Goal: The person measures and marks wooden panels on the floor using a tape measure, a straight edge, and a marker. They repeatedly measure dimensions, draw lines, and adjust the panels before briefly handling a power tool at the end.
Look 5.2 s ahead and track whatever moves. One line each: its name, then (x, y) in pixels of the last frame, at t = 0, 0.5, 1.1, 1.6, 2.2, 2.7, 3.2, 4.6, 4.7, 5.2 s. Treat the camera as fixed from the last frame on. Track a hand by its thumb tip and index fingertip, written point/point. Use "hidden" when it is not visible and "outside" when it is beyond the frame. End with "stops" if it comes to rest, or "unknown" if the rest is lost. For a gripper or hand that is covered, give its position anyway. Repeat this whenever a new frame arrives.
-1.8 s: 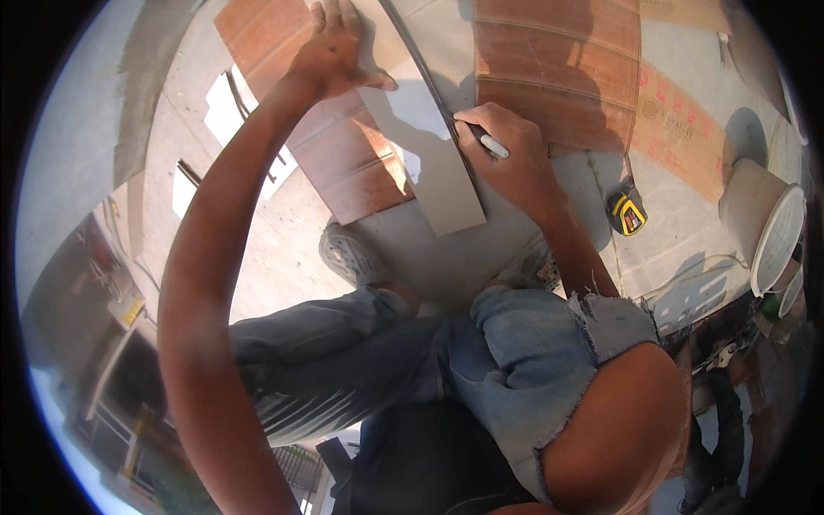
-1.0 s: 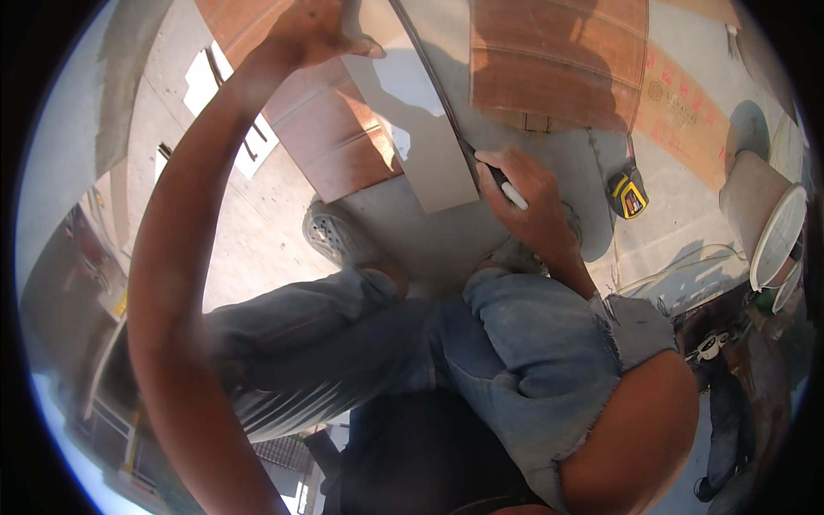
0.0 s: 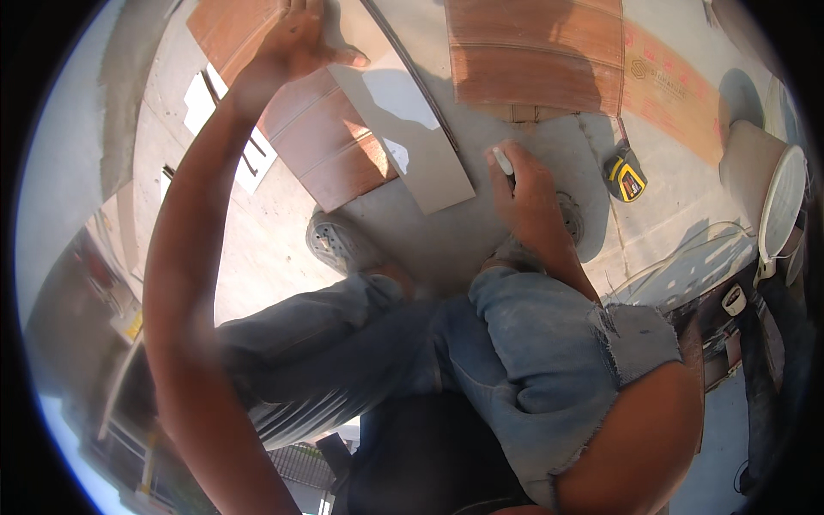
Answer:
black marker with white cap: (505, 165) (439, 195) (511, 228) (693, 191) (696, 189) (697, 164) (704, 166) (504, 168) (499, 164) (460, 135)
long beige straight-edge strip: (386, 90) (341, 69) outside (673, 8) (686, 42) (676, 33) (681, 40) stops
brown grooved wood-grain panel: (299, 93) (299, 93) (299, 93) (299, 93) (299, 93) (299, 93) (294, 58) (295, 72) (286, 74) (288, 66)
left hand: (342, 53)/outside (319, 19)/(268, 28) outside (666, 8)/outside (667, 57)/(653, 39) (278, 157)/(281, 156) (322, 173)/(308, 169) (294, 195)/(308, 192) (271, 185)/(296, 180) (281, 160)/(292, 190)
right hand: (483, 171)/(495, 163) (418, 211)/(433, 192) (490, 233)/(496, 202) (678, 181)/(667, 155) (682, 169)/(676, 157) (687, 154)/(692, 147) (690, 156)/(700, 164) (472, 154)/(463, 146) (463, 145)/(453, 148) (430, 128)/(434, 146)

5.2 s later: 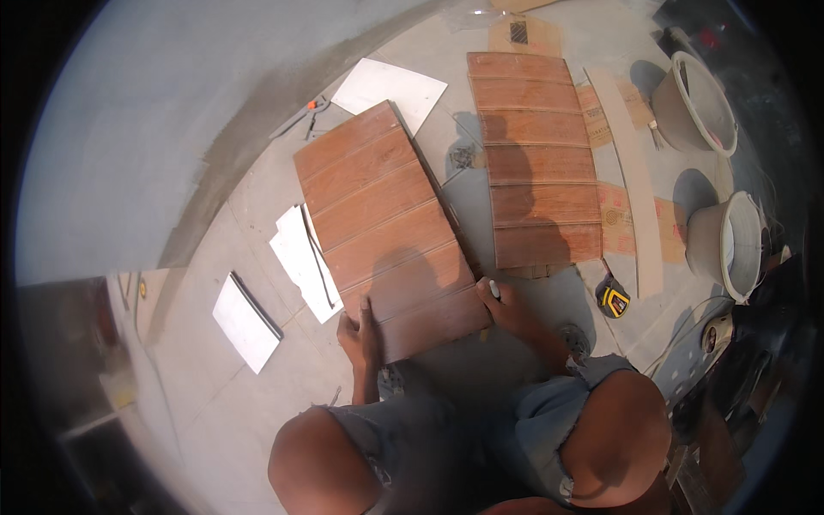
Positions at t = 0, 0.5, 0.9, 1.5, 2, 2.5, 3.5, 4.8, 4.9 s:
black marker with white cap: (494, 291) (556, 295) (582, 273) (597, 260) (590, 288) (587, 280) (606, 279) (462, 303) (445, 307)
brown grooved wood-grain panel: (384, 229) (472, 184) (527, 175) (540, 168) (531, 165) (537, 159) (531, 156) stops
yellow and black tape measure: (613, 299) (613, 299) (613, 299) (613, 299) (613, 299) (613, 299) (616, 291) (426, 357) (427, 346)
left hand: (361, 301)/(362, 328) (422, 266)/(412, 283) (469, 238)/(453, 255) (497, 227)/(468, 238) (494, 228)/(465, 238) (506, 211)/(486, 202) (384, 318)/(383, 306) (436, 365)/(445, 350) (436, 355)/(446, 341)
right hand: (476, 286)/(475, 300) (543, 283)/(539, 295) (575, 265)/(569, 268) (595, 247)/(594, 249) (574, 283)/(575, 284) (570, 271)/(571, 271) (598, 304)/(617, 283) (450, 312)/(448, 305) (434, 315)/(430, 308)

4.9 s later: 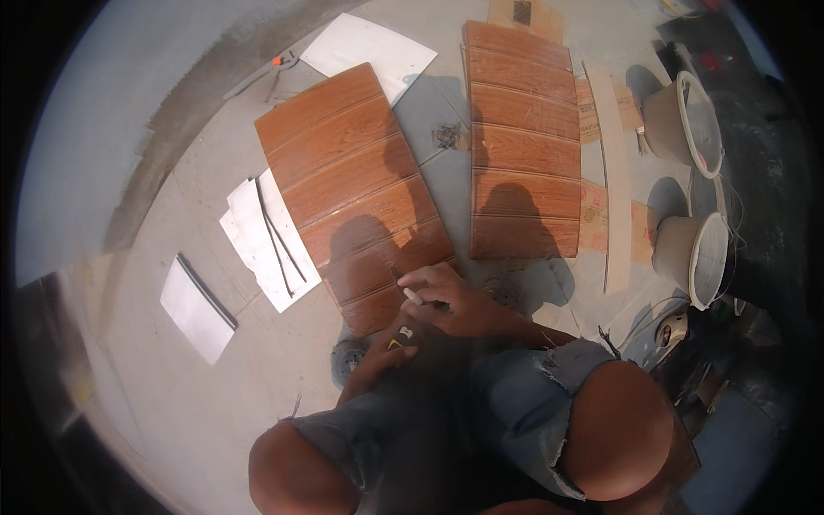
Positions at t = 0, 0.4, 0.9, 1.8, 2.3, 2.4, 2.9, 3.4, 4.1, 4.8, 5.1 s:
black marker with white cap: (425, 301) (401, 317) (311, 370) (311, 359) hidden hidden hidden hidden hidden (317, 353) (320, 357)
yellow and black tape measure: (402, 339) (403, 345) (332, 377) (334, 365) hidden hidden hidden hidden hidden (338, 362) (337, 362)
left hand: (414, 352)/(421, 333) (403, 357)/(414, 341) (340, 368)/(331, 359) (343, 356)/(329, 348) unknown
right hand: (415, 310)/(408, 301) (415, 314)/(403, 300) (457, 276)/(453, 265) (463, 295)/(482, 290) (461, 295)/(474, 286) (460, 294)/(473, 286) (462, 295)/(477, 287) (455, 294)/(470, 288) (459, 295)/(470, 289) (379, 113)/(386, 77) (355, 86)/(364, 58)

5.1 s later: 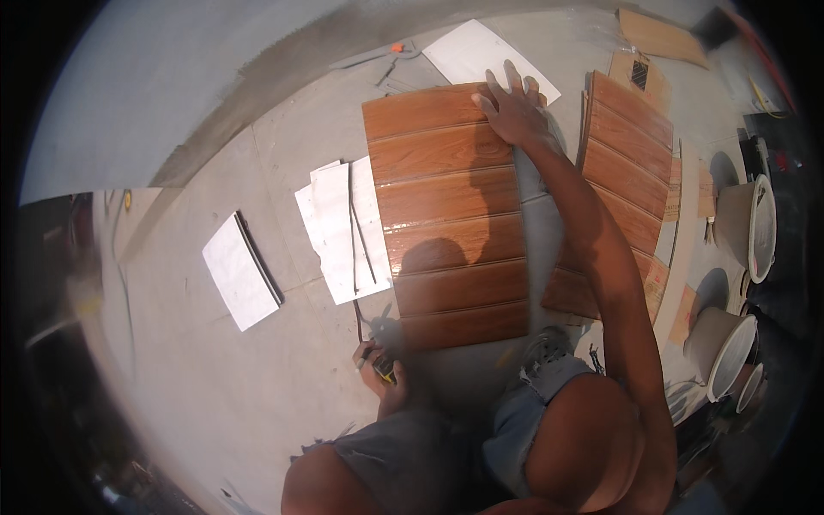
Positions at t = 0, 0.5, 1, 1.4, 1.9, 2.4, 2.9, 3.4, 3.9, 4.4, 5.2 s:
black marker with white cap: (364, 358) (363, 355) (363, 357) (365, 354) (442, 317) (474, 346) (499, 371) (564, 352) (572, 343) (579, 335) (579, 345)
yellow and black tape measure: (384, 370) (382, 367) (386, 369) (385, 365) (433, 350) (456, 344) (496, 378) (553, 357) (553, 343) (560, 339) (567, 334)
left hand: (399, 359)/(384, 352) (397, 359)/(381, 351) (399, 357)/(383, 348) (401, 356)/(385, 347) (445, 360)/(448, 343) (439, 331)/(465, 323) (480, 371)/(479, 362) (414, 344)/(411, 337) (403, 345)/(398, 343) (403, 346)/(397, 345) (504, 336)/(508, 329)
right hand: (474, 101)/(488, 75) (492, 92)/(507, 75) (491, 76)/(496, 84) (545, 80)/(540, 97) (440, 321)/(426, 311) (458, 371)/(466, 326) (498, 397)/(488, 354) (559, 370)/(545, 338) (562, 356)/(553, 324) (567, 349)/(563, 321) (568, 351)/(576, 326)

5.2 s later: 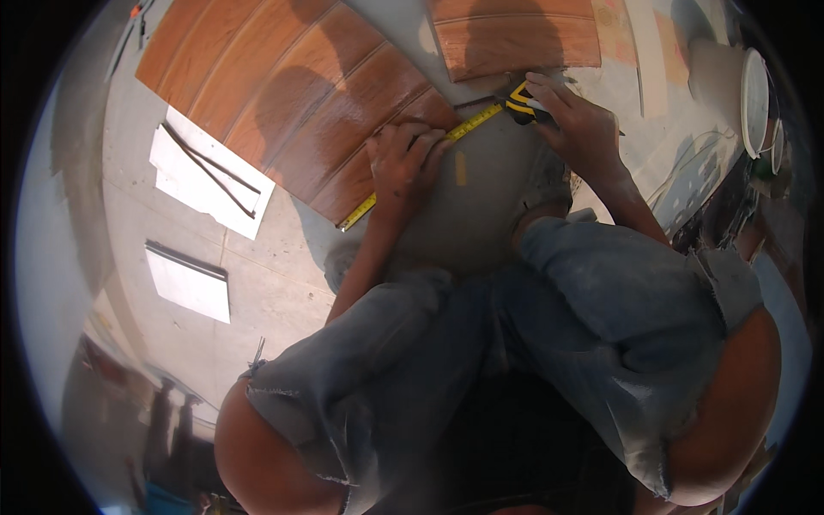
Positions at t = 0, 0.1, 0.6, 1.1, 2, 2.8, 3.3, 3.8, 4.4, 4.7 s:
black marker with white cap: (551, 111) (553, 116) (547, 104) (544, 117) (542, 123) (600, 159) (523, 183) (515, 176) stops
yellow and black tape measure: (525, 103) (529, 107) (524, 102) (519, 108) stops
left hand: (445, 145)/(442, 134) (447, 147)/(446, 136) (444, 139)/(450, 133) (447, 141)/(456, 132) (455, 136)/(457, 130) stops
right hand: (543, 124)/(531, 87) (543, 128)/(534, 90) (544, 119)/(531, 85) (540, 126)/(525, 97) (525, 131)/(508, 97) (594, 166)/(536, 143) (506, 180)/(496, 165) (491, 161)/(486, 145) (488, 152)/(487, 140) (486, 152)/(486, 139)

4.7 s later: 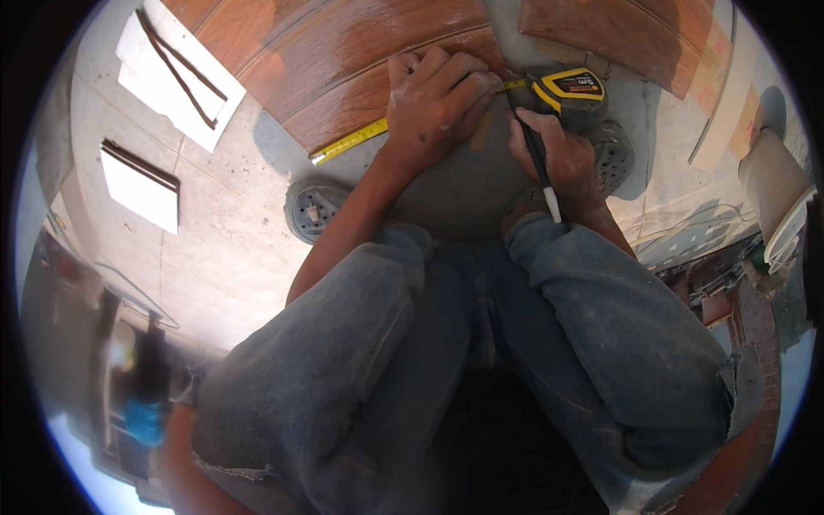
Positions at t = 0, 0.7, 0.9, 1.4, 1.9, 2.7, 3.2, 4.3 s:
black marker with white cap: (538, 164) (535, 160) (536, 161) (611, 218) (551, 166) hidden hidden hidden
yellow and black tape measure: (569, 93) (568, 94) (568, 93) (568, 99) (552, 162) hidden hidden hidden
left hand: (489, 91)/(492, 84) (486, 88)/(491, 83) (489, 90)/(490, 84) (488, 89)/(490, 85) (454, 145)/(452, 139) unknown
right hand: (515, 126)/(523, 113) (513, 124)/(521, 113) (515, 126)/(522, 115) (555, 149)/(572, 124) (561, 196)/(564, 120) unknown

